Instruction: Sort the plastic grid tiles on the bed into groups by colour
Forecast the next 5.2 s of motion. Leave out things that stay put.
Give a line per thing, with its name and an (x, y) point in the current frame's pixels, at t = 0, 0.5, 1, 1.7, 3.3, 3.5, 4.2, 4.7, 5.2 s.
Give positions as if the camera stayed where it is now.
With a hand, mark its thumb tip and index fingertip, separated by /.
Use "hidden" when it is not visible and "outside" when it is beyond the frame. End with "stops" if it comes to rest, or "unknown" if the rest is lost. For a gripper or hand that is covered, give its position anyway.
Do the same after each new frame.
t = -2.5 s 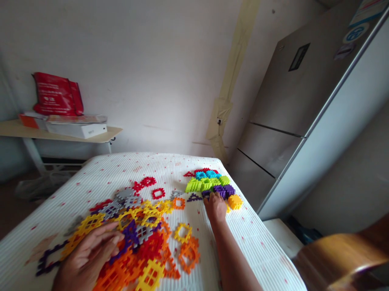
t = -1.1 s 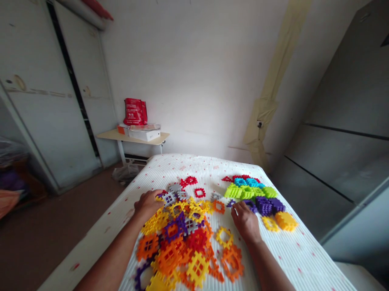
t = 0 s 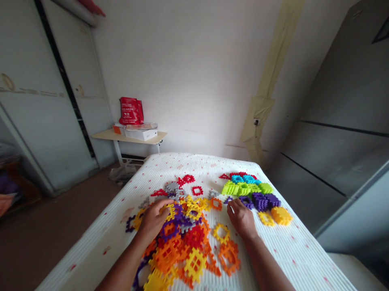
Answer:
purple square frame tile: (170, 230) (176, 215) (175, 217) (189, 222) (258, 197) (258, 198) hidden hidden hidden
yellow four-pane window tile: (170, 213) (171, 247) stops
left hand: (169, 208)/(173, 202) (174, 215)/(179, 205) (175, 221)/(178, 209) (188, 216)/(184, 217) unknown
right hand: (231, 206)/(229, 209) (230, 206)/(229, 210) (230, 206)/(227, 210) (188, 237)/(192, 213) (262, 198)/(263, 198) (261, 199)/(263, 199) (247, 197)/(245, 197) (235, 204)/(233, 205) (236, 203)/(233, 206)

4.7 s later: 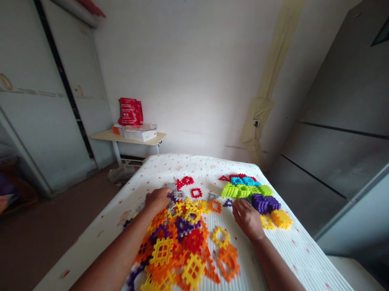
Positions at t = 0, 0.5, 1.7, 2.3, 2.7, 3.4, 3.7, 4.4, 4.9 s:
purple open frame tile: (171, 196) (170, 195) (205, 208) (246, 203) (245, 203) hidden hidden hidden hidden
grey four-pane window tile: hidden hidden hidden hidden hidden (188, 220) (187, 223) (196, 223) (199, 228)
purple square frame tile: hidden hidden hidden (185, 226) (185, 226) (183, 214) (182, 210) (189, 217) (195, 219)
left hand: (171, 197)/(170, 194) (164, 194)/(165, 194) (189, 211)/(184, 212) (181, 209)/(177, 207) (183, 214)/(182, 214) (183, 218)/(190, 213) (178, 211)/(184, 202) (180, 213)/(187, 204) (188, 216)/(190, 207)
right hand: (235, 206)/(232, 208) (235, 206)/(232, 209) (209, 219)/(211, 207) (248, 207)/(249, 208) (245, 205)/(247, 205) (212, 222)/(204, 221) (198, 226)/(194, 224) (204, 218)/(200, 221) (203, 217)/(202, 218)

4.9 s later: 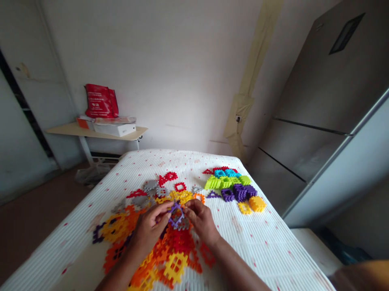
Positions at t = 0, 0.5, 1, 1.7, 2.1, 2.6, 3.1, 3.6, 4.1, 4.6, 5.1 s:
purple square frame tile: (176, 214) (177, 210) (233, 191) (228, 193) (227, 193) hidden hidden hidden hidden hidden hidden
purple triangular tile: hidden hidden (165, 218) (165, 218) (165, 218) (165, 218) (171, 210) (179, 213) (208, 194) stops
right hand: (185, 211)/(185, 212) (179, 222)/(181, 204) (234, 192)/(237, 188) (229, 197)/(231, 195) (227, 194)/(228, 192) (216, 197)/(215, 200) (194, 212)/(191, 212) (178, 232)/(182, 208) (204, 201)/(209, 193) (208, 199)/(215, 195) (208, 199)/(213, 195)

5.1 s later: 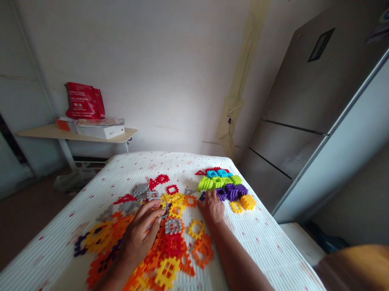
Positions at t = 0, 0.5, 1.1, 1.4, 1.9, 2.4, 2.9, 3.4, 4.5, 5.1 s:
purple round-hole tile: hidden hidden (127, 245) (127, 245) (134, 235) (151, 217) (160, 215) (159, 214) (166, 214) (171, 211)
left hand: (158, 218)/(165, 214) (158, 217)/(166, 214) (133, 209)/(139, 205) (124, 227)/(131, 225) (129, 231)/(132, 231) (147, 216)/(147, 212) (156, 216)/(150, 223) (159, 217)/(157, 208) (157, 213)/(157, 210) (145, 209)/(144, 206)
right hand: (201, 200)/(206, 196) (201, 200)/(206, 196) (199, 199)/(198, 200) (198, 202)/(196, 205) (196, 204)/(194, 208) (182, 216)/(178, 211) (168, 229)/(167, 218) (168, 230)/(166, 214) (169, 229)/(173, 209) (173, 225)/(176, 208)

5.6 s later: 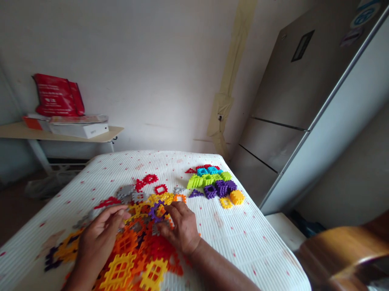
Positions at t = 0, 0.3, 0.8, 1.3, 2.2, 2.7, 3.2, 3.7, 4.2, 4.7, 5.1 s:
purple round-hole tile: (158, 212) (158, 212) (194, 189) (209, 191) hidden hidden hidden hidden hidden hidden hidden
purple triangular tile: hidden hidden hidden hidden hidden (140, 239) (140, 239) (147, 226) (145, 228) (153, 221) (194, 193)
left hand: (123, 211)/(124, 208) (123, 211)/(124, 208) (123, 210)/(124, 208) (124, 211)/(125, 208) (133, 235)/(142, 232) (132, 240)/(146, 234) (139, 245)/(146, 238) (141, 224)/(144, 230) (143, 216)/(148, 219) (147, 216)/(149, 213) (141, 214)/(145, 208)
right hand: (158, 226)/(163, 208) (158, 227)/(163, 209) (193, 196)/(196, 190) (212, 193)/(214, 191) (157, 241)/(153, 227) (154, 248)/(160, 237) (155, 247)/(160, 236) (155, 244)/(159, 232) (156, 230)/(153, 216) (165, 217)/(160, 215) (202, 189)/(200, 193)

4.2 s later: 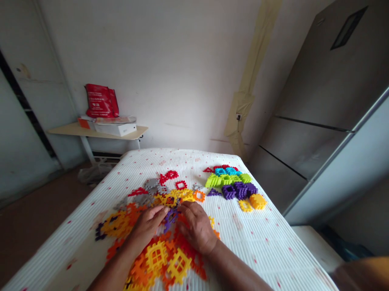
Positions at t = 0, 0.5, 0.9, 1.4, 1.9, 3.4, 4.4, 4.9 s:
purple triangular tile: (170, 218) (177, 213) (213, 191) stops
small purple grid tile: hidden hidden (174, 209) (174, 209) (174, 209) (174, 211) (221, 190) (220, 191)
left hand: (169, 207)/(172, 211) (172, 207)/(173, 205) (167, 206)/(169, 201) (166, 206)/(167, 201) (163, 205)/(166, 201) (161, 222)/(167, 215) stops
right hand: (179, 222)/(176, 209) (187, 211)/(182, 209) (221, 189)/(219, 193) (221, 190)/(218, 194) (216, 192)/(213, 195) (182, 208)/(180, 205) (222, 189)/(219, 191) (221, 189)/(217, 190)

